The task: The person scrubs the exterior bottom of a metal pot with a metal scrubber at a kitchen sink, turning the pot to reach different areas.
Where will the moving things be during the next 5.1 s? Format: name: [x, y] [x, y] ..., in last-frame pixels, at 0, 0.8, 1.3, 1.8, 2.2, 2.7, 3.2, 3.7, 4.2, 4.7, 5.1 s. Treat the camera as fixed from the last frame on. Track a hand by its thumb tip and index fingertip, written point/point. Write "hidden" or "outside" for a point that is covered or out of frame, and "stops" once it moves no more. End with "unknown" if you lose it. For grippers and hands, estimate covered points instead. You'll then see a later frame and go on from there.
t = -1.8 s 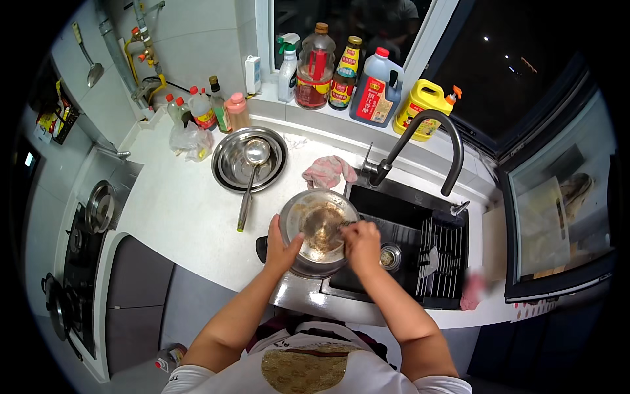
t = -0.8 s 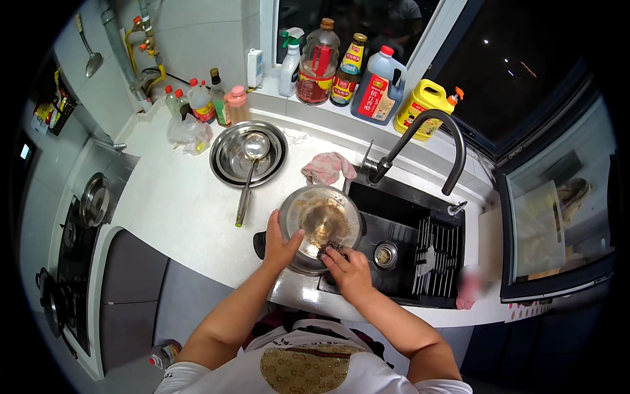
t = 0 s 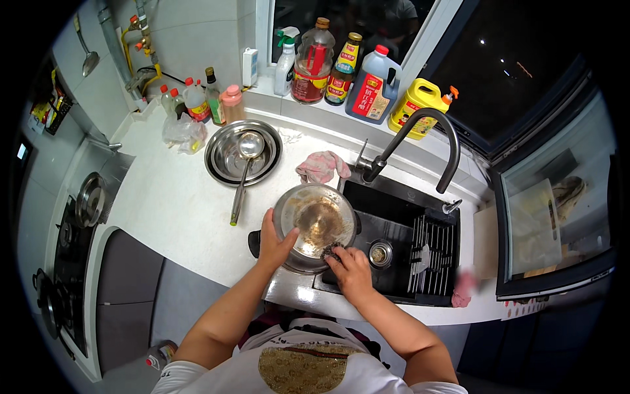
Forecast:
steel wool scrubber: [332, 251] [332, 252] [350, 231] [315, 247] [313, 248] [294, 232] [303, 238] [312, 249] [298, 234] [300, 234] [294, 229]
right hand: [338, 268]/[329, 257] [337, 265]/[329, 257] [354, 247]/[348, 236] [322, 264]/[312, 255] [318, 262]/[310, 252] [301, 246]/[292, 237] [307, 251]/[296, 242] [315, 261]/[308, 253] [304, 247]/[297, 240] [302, 244]/[295, 237] [301, 243]/[292, 235]

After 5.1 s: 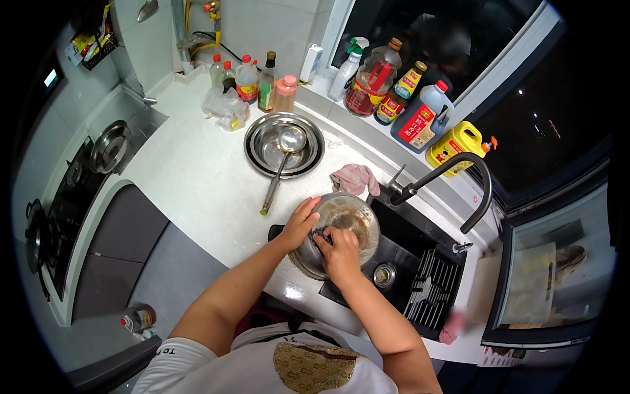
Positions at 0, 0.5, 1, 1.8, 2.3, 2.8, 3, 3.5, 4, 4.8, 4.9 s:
steel wool scrubber: [321, 234] [330, 252] [370, 226] [357, 215] [358, 212] [357, 202] [364, 217] [368, 209] [368, 208] [368, 207] [367, 213]
left hand: [316, 215]/[318, 199] [316, 215]/[317, 198] [315, 216]/[316, 198] [338, 225]/[334, 197] stops
right hand: [324, 249]/[317, 239] [334, 263]/[324, 255] [364, 238]/[360, 229] [352, 224]/[351, 214] [358, 221]/[355, 209] [355, 214]/[352, 204] [363, 227]/[360, 218] [364, 219]/[361, 210] [367, 219]/[362, 208] [367, 219]/[364, 210] [363, 221]/[363, 214]

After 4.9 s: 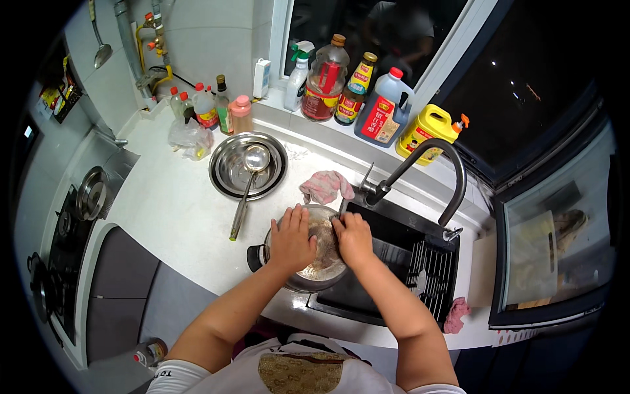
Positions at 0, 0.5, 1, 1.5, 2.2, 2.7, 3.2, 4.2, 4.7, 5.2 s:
steel wool scrubber: [340, 221] [338, 216] [335, 222] [337, 221] [347, 217] [356, 252] [341, 261] [345, 242] [342, 268] [333, 277]
left hand: [312, 238]/[303, 210] [314, 236]/[305, 208] [315, 239]/[305, 210] [315, 238]/[305, 210] [316, 237]/[307, 209] [311, 237]/[303, 209] [300, 233]/[298, 205] stops
right hand: [337, 229]/[336, 221] [336, 223]/[337, 218] [336, 229]/[337, 225] [337, 228]/[336, 224] [349, 225]/[343, 215] [358, 252]/[359, 244] [341, 264]/[343, 255] [344, 248]/[344, 236] [339, 272]/[345, 260] [329, 279]/[337, 270]

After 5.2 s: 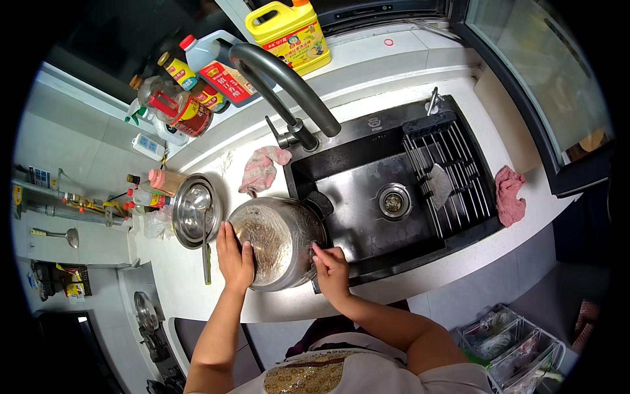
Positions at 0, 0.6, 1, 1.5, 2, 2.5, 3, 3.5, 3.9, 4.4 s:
steel wool scrubber: [316, 253] [319, 252] [325, 258] [321, 197] [320, 205] [323, 206] [317, 200] [323, 213] [327, 212] [320, 204]
left hand: [246, 243]/[226, 223] [250, 240]/[230, 220] [254, 239]/[234, 219] [313, 248]/[280, 209] unknown
right hand: [316, 257]/[315, 244] [318, 258]/[319, 245] [326, 260]/[324, 249] [323, 198]/[320, 192] [325, 210]/[321, 207] [330, 215]/[328, 211] [321, 200]/[318, 198] [323, 214]/[320, 211] [327, 215]/[325, 213] [325, 209]/[323, 207]

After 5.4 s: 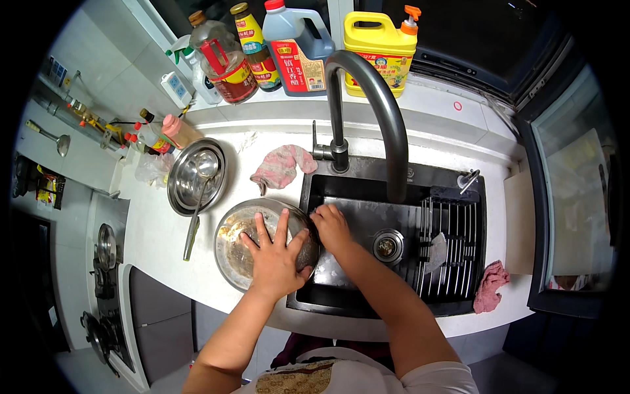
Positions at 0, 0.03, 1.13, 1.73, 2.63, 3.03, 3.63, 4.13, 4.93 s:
steel wool scrubber: [314, 217] [314, 216] [307, 214] [319, 231] [328, 250] [328, 243] [331, 239] [319, 205] [331, 227]
right hand: [316, 223]/[316, 220] [315, 221]/[315, 219] [311, 215]/[306, 216] [317, 241]/[315, 233] [329, 254]/[323, 246] [328, 249]/[325, 241] [329, 244]/[328, 235] [323, 209]/[322, 201] [328, 229]/[333, 220]

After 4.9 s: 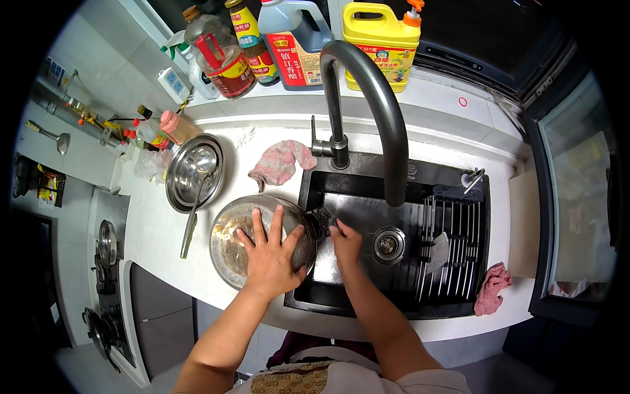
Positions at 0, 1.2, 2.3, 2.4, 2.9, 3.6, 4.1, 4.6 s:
metal pot with black handles: [263, 241] [262, 240] [274, 244] [274, 244] [274, 244] [274, 244] [274, 244] [289, 227]
steel wool scrubber: [332, 224] [319, 215] [416, 127] [422, 94] [407, 40] [407, 43] [429, 171] [328, 223]
left hand: [298, 268]/[299, 228] [301, 267]/[299, 227] [326, 103]/[336, 82] [350, 35]/[357, 29] [376, 14]/[409, 5] [387, 21]/[413, 14] [241, 186]/[224, 152] [226, 243]/[226, 248]
right hand: [328, 226]/[334, 216] [323, 223]/[321, 212] [428, 128]/[418, 115] [434, 95]/[425, 85] [421, 39]/[409, 33] [419, 44]/[407, 33] [436, 173]/[428, 162] [340, 229]/[336, 216]

